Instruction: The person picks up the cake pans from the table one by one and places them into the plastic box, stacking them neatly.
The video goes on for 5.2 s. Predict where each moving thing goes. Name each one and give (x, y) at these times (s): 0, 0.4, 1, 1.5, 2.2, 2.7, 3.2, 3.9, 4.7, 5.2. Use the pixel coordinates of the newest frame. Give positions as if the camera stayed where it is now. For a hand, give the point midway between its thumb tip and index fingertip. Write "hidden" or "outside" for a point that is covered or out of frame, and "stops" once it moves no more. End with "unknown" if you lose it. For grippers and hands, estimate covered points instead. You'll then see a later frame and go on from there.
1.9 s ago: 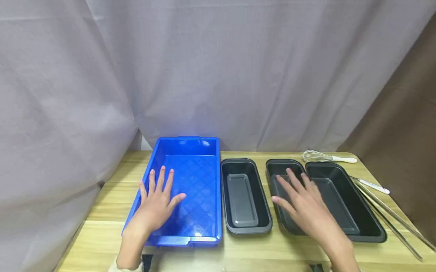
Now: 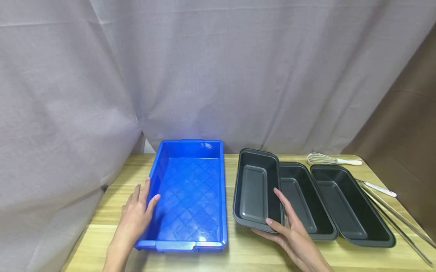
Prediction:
dark metal loaf pan: (258, 189) (240, 177) (199, 173) (186, 176) (182, 178) (184, 180) stops
dark metal loaf pan: (301, 199) (301, 199) (301, 199) (301, 199) (301, 199) (301, 199) (301, 199) (301, 199) (300, 200) (289, 199)
right hand: (278, 202) (262, 191) (220, 183) (205, 183) (200, 187) (201, 190) (202, 191) (318, 186) (326, 195) (312, 196)

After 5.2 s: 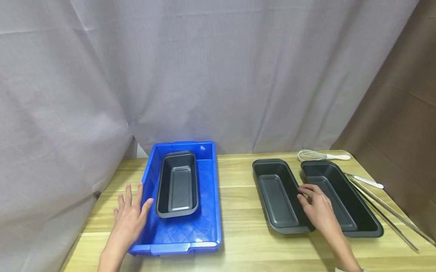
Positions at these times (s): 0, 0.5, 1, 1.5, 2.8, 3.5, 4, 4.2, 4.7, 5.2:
dark metal loaf pan: (281, 196) (269, 196) (260, 196) (255, 198) (250, 190) (231, 179) (210, 176) (202, 177) (185, 179) (179, 179)
right hand: (304, 192) (291, 194) (279, 199) (277, 201) (270, 201) (253, 190) (233, 185) (224, 184) (206, 184) (198, 184)

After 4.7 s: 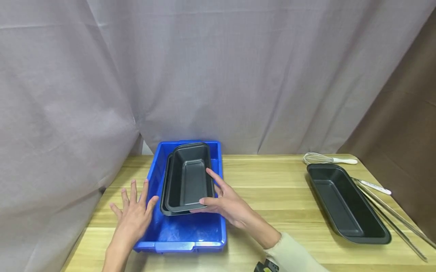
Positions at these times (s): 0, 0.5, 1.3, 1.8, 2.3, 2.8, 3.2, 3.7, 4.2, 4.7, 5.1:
dark metal loaf pan: (190, 178) (184, 178) (182, 180) (181, 183) stops
dark metal loaf pan: (345, 203) (345, 203) (345, 203) (345, 203) (345, 203) (345, 203) (345, 203) (345, 203) (337, 200) (336, 202) (331, 202)
right hand: (212, 183) (203, 183) (198, 186) (199, 191) (204, 196) (229, 204) (329, 196) (367, 205) (360, 205) (362, 209) (354, 214)

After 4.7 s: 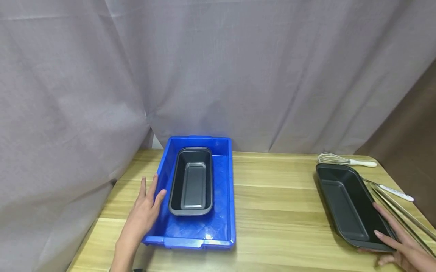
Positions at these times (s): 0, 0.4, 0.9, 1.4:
dark metal loaf pan: (354, 207) (348, 206) (337, 204) (311, 199)
right hand: (382, 215) (372, 220) (358, 225) (332, 218)

